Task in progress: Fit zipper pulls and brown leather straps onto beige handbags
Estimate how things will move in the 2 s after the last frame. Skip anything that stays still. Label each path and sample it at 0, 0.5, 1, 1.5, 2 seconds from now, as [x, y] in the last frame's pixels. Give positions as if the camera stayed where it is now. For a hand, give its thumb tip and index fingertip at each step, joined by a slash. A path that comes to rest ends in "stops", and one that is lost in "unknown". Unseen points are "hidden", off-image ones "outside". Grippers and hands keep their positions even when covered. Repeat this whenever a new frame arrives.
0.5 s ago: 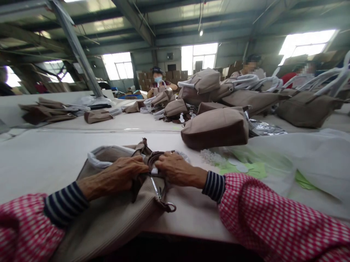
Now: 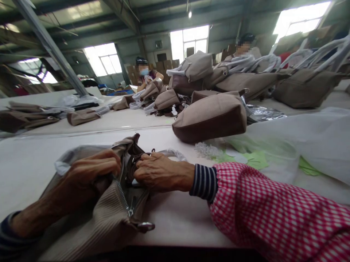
beige handbag with wrapped handles: [96, 211] [95, 211] [103, 213] [113, 194] [125, 185]
left hand: [113, 174]/[114, 184] [114, 168]/[110, 181] [111, 154]/[119, 143] [138, 169]/[143, 153] [132, 141]/[135, 140]
right hand: [136, 184]/[138, 181] [127, 178]/[129, 178] [136, 161]/[137, 165] [140, 149]/[151, 152] [135, 158]/[140, 158]

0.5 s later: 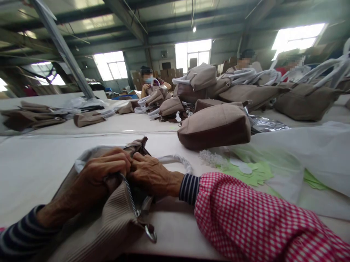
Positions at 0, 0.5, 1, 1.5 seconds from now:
beige handbag with wrapped handles: [101, 215] [109, 217] [117, 198] [128, 190]
left hand: [123, 171]/[119, 184] [121, 157]/[129, 147] [143, 174]/[148, 158] [138, 145]/[141, 144]
right hand: [132, 182]/[133, 183] [143, 166]/[144, 169] [147, 154]/[157, 157] [140, 162]/[145, 162]

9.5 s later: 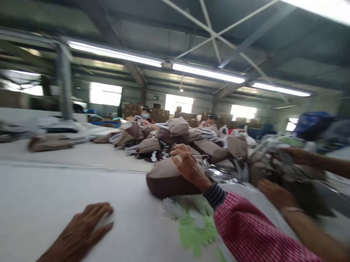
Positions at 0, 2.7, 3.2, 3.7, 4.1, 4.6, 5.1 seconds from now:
beige handbag with wrapped handles: [50, 143] [50, 143] [45, 142] [38, 148] [41, 151] stops

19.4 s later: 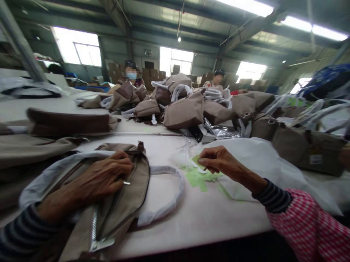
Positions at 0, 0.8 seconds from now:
beige handbag with wrapped handles: [101, 200] [100, 208]
left hand: [126, 175]/[129, 178] [119, 179]/[123, 181]
right hand: [198, 162]/[201, 165] [127, 166]/[130, 171]

